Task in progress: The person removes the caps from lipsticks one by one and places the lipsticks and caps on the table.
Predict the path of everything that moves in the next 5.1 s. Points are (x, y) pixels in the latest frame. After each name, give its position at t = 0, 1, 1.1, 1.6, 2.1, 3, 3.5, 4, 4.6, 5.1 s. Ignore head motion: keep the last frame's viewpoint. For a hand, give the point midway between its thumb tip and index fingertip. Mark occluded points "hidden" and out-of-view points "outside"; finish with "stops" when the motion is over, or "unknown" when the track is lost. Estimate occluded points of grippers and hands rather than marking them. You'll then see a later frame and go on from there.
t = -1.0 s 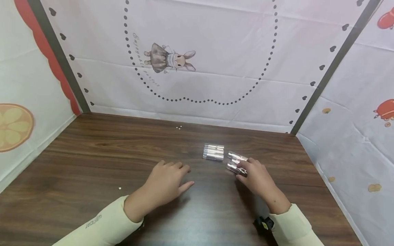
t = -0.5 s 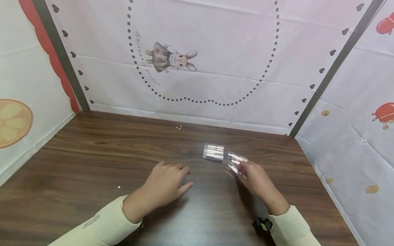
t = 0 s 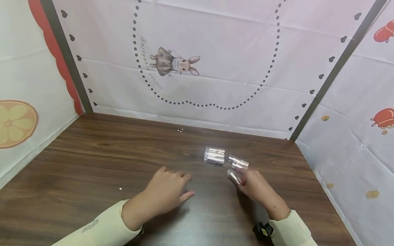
rose-gold lipstick: (236, 178) (231, 184) (229, 185) (222, 192) (215, 197) (213, 195) (213, 196) (212, 198) stops
clear lipstick cap: (232, 176) (227, 180) (224, 181) (216, 189) (207, 195) (203, 194) (203, 195) (202, 197) stops
left hand: (184, 185) (195, 194) (196, 196) (203, 194) (202, 194) (198, 195) (199, 197) (198, 198) stops
right hand: (230, 181) (226, 188) (224, 189) (212, 191) (207, 198) (204, 194) (203, 197) (203, 200) stops

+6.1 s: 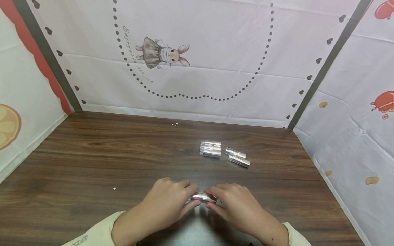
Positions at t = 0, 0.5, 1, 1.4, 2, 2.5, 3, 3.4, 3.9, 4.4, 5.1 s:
rose-gold lipstick: (206, 197) (206, 198) (207, 197) (208, 196) (208, 195) stops
left hand: (189, 198) (188, 197) (188, 197) (188, 196) (188, 195) (187, 193) (187, 191) (186, 192) (187, 193) (187, 198) (184, 206)
right hand: (198, 200) (199, 200) (199, 198) (199, 197) (201, 197) (202, 194) (204, 194) (204, 194) (205, 194) (205, 194) (203, 197)

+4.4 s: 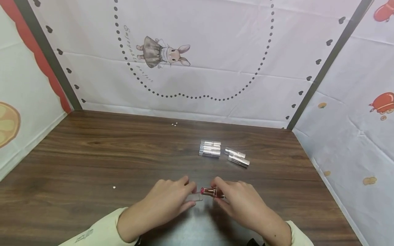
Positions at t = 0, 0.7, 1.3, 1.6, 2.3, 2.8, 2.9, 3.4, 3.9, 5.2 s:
rose-gold lipstick: (212, 192) (210, 193) (211, 200) (210, 202) (208, 203) stops
clear lipstick cap: (195, 197) (195, 202) (192, 205) stops
left hand: (187, 197) (183, 205) stops
right hand: (205, 193) (202, 196) (203, 201) (201, 205) (200, 206) (203, 198) (207, 191) (223, 181) (233, 163) (229, 164)

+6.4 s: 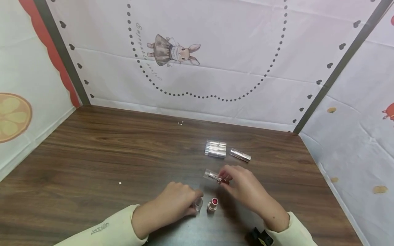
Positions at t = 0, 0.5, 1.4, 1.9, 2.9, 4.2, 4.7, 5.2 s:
clear lipstick cap: (211, 175) (211, 176) (207, 179) (205, 180) (199, 180) (200, 179) stops
left hand: (190, 206) (195, 192) (200, 181) (196, 182) (195, 180) (195, 178) (195, 178) (192, 176)
right hand: (213, 181) (213, 183) (208, 182) (205, 181) (206, 182) (211, 182) stops

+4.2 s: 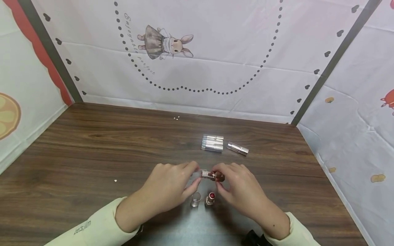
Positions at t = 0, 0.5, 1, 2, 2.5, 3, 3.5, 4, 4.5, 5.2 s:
rose-gold lipstick: (212, 176) (214, 174) (215, 175) (214, 176) (212, 179) (209, 184) stops
clear lipstick cap: (195, 175) (197, 174) (197, 174) (195, 174) (192, 180) (193, 183) stops
left hand: (190, 174) (190, 174) (188, 172) (187, 171) (187, 178) (186, 185) (187, 187) stops
right hand: (207, 178) (207, 177) (207, 177) (207, 177) (205, 180) (203, 186) stops

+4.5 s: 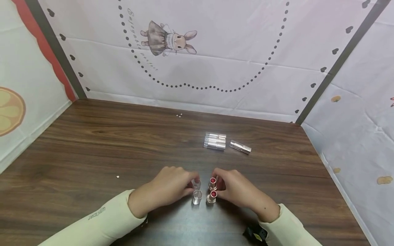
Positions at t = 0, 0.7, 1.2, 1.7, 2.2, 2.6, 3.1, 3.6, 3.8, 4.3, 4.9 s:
rose-gold lipstick with clear cap: (241, 147) (241, 147) (241, 147) (241, 147) (241, 147) (241, 147) (237, 146) (237, 147) (237, 148) (235, 151) (222, 160)
right hand: (206, 187) (204, 186) (203, 185) (203, 185) (205, 183) (224, 156) (230, 148) (231, 149) (231, 150) (228, 154) (214, 163)

